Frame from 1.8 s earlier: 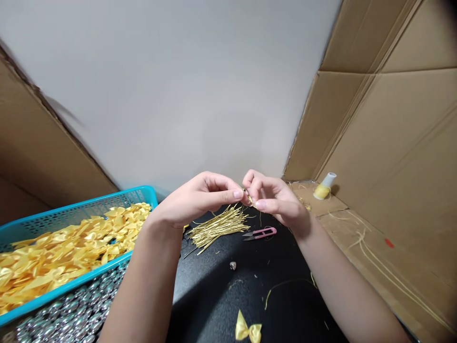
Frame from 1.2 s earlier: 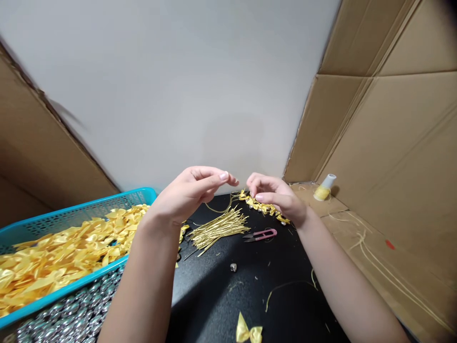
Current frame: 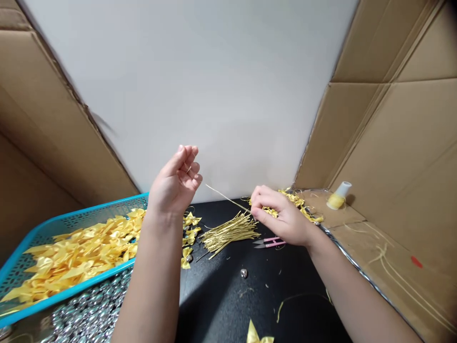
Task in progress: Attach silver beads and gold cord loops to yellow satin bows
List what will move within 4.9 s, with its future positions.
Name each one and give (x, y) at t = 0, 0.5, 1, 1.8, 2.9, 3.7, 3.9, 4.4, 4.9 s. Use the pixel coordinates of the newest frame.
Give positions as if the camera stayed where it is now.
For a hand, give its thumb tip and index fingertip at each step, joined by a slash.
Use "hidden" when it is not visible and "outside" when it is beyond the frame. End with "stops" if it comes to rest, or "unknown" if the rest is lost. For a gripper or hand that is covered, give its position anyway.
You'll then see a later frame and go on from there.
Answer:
thin gold cord: (224, 196) (211, 203) (204, 205) (205, 213) (266, 202) (294, 206) (296, 207) (289, 201) (291, 194)
sewing needle: hidden hidden hidden hidden (269, 178) (304, 159) (306, 157) (307, 156) (311, 157)
left hand: (186, 146)/(187, 149) (185, 146)/(189, 153) (188, 148)/(189, 153) (206, 151)/(208, 158) (236, 166)/(245, 176) (274, 235)/(270, 235) (285, 236)/(277, 235) (283, 223)/(283, 228) (275, 225)/(276, 233)
right hand: (252, 210)/(263, 223) (235, 241)/(250, 250) (219, 255)/(232, 261) (227, 242)/(238, 252) (265, 185)/(263, 187) (292, 165)/(293, 167) (295, 164)/(296, 165) (296, 162)/(296, 164) (301, 159)/(301, 163)

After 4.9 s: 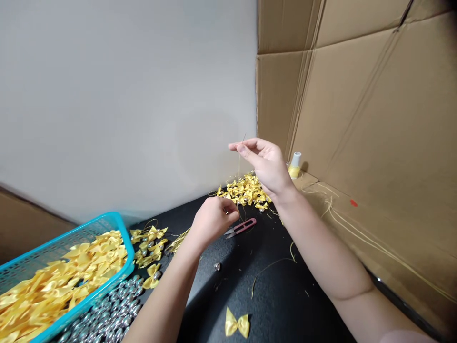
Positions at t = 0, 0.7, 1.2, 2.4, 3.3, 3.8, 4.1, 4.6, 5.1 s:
thin gold cord: (239, 181) (241, 182) (244, 179) (245, 182) (246, 180) (243, 178) (244, 180) (246, 181) (250, 183)
sewing needle: (243, 140) (247, 137) (246, 137) (248, 137) (250, 133) (252, 135) (253, 134) (254, 133) (259, 127)
left hand: (235, 215)/(238, 221) (244, 220)/(240, 225) (247, 210)/(246, 203) (246, 200)/(247, 205) (246, 203)/(248, 210) (239, 203)/(241, 210) (237, 208)/(238, 214) (242, 215)/(243, 221) (237, 212)/(239, 210)
right hand: (236, 144)/(235, 148) (240, 142)/(240, 147) (239, 143)/(237, 148) (240, 142)/(241, 145) (243, 139)/(242, 144) (249, 135)/(247, 140) (250, 135)/(247, 140) (252, 134)/(252, 138) (250, 135)/(247, 139)

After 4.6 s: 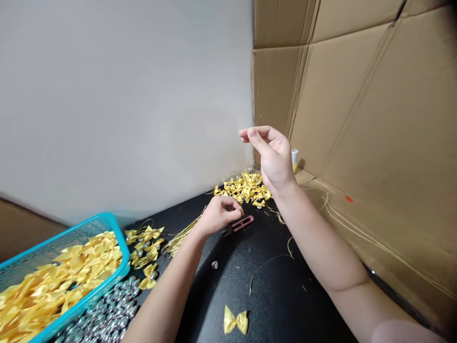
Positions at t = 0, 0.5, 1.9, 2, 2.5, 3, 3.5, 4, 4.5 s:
sewing needle: (251, 130) (255, 123) (240, 132) (241, 132) (241, 132) (240, 133) (240, 133) (244, 131) (249, 137)
left hand: (240, 213)/(241, 218) (234, 210)/(237, 208) (243, 203)/(250, 199) (241, 204)/(250, 200) (241, 201)/(244, 204) (239, 202)/(242, 206) (237, 202)/(237, 209) (237, 205)/(241, 212) (248, 213)/(252, 222)
right hand: (249, 131)/(248, 134) (246, 131)/(244, 135) (232, 140)/(231, 144) (232, 139)/(231, 145) (233, 139)/(233, 144) (232, 140)/(232, 145) (232, 140)/(232, 145) (237, 137)/(238, 145) (246, 134)/(246, 141)

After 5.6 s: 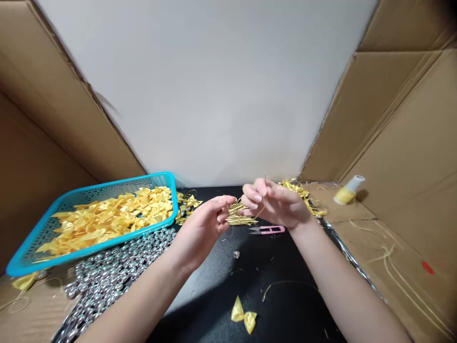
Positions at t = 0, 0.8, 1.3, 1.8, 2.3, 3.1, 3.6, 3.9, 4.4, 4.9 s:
thin gold cord: (251, 210) (247, 215) (251, 215) (247, 212) (258, 198) (262, 199) (253, 204) (248, 202) (243, 209) (251, 208)
sewing needle: (266, 182) (264, 189) (265, 193) (263, 193) (284, 175) (279, 174) (270, 179) (259, 182) (252, 191) (258, 187)
left hand: (230, 201)/(231, 208) (225, 203)/(229, 207) (238, 211)/(234, 210) (237, 213)/(235, 206) (244, 223)/(241, 215) (247, 222)/(248, 214) (249, 224)/(252, 228) (239, 210)/(242, 212) (230, 201)/(234, 203) (234, 205)/(238, 206)
right hand: (270, 190)/(269, 198) (266, 201)/(269, 209) (265, 208)/(268, 214) (262, 208)/(263, 212) (281, 184)/(282, 191) (278, 183)/(279, 190) (268, 188)/(271, 193) (259, 191)/(261, 196) (253, 200)/(254, 205) (260, 196)/(260, 202)

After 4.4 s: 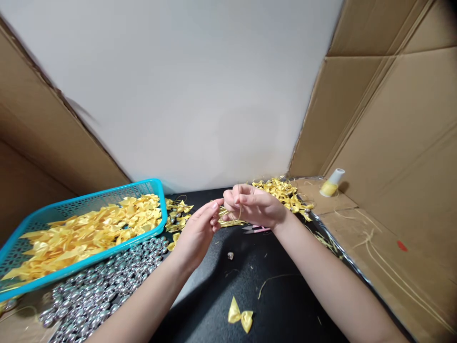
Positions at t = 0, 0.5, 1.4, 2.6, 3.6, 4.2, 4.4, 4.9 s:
thin gold cord: (232, 210) (240, 208) (257, 185) (264, 185) (260, 193) (251, 195) (251, 197) (257, 185)
sewing needle: (239, 191) (244, 186) (276, 158) (275, 150) (263, 151) (252, 157) (255, 155) (269, 148)
left hand: (219, 203)/(223, 205) (223, 206)/(228, 207) (231, 226)/(229, 235) (222, 218)/(227, 211) (261, 218)/(248, 222) (254, 215)/(249, 219) (253, 213)/(252, 220) (255, 213)/(257, 214)
right hand: (240, 199)/(241, 204) (245, 195)/(247, 201) (272, 158)/(273, 160) (266, 156)/(267, 160) (256, 157)/(254, 161) (247, 162)/(245, 168) (250, 160)/(249, 165) (264, 153)/(261, 157)

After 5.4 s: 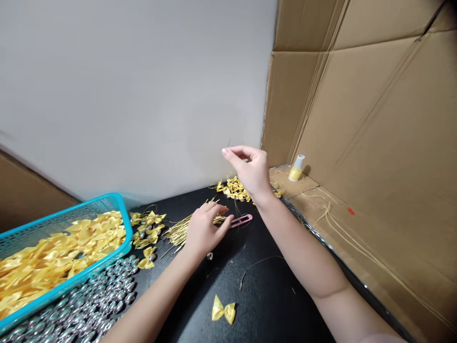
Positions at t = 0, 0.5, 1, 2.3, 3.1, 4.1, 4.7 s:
thin gold cord: (232, 190) (224, 193) (229, 190) (214, 188) (230, 186) (170, 186) (128, 198)
sewing needle: (228, 145) (219, 150) (228, 145) (212, 155) (242, 135) (155, 111) (63, 69)
left hand: (231, 214)/(228, 215) (231, 212)/(227, 213) (229, 212)/(229, 218) (225, 203)/(223, 194) (228, 218)/(235, 221) (181, 189)/(190, 185) (144, 210)/(171, 203)
right hand: (223, 150)/(222, 155) (214, 157)/(214, 162) (223, 151)/(222, 155) (207, 162)/(207, 166) (234, 138)/(232, 144) (141, 124)/(155, 134) (31, 89)/(81, 115)

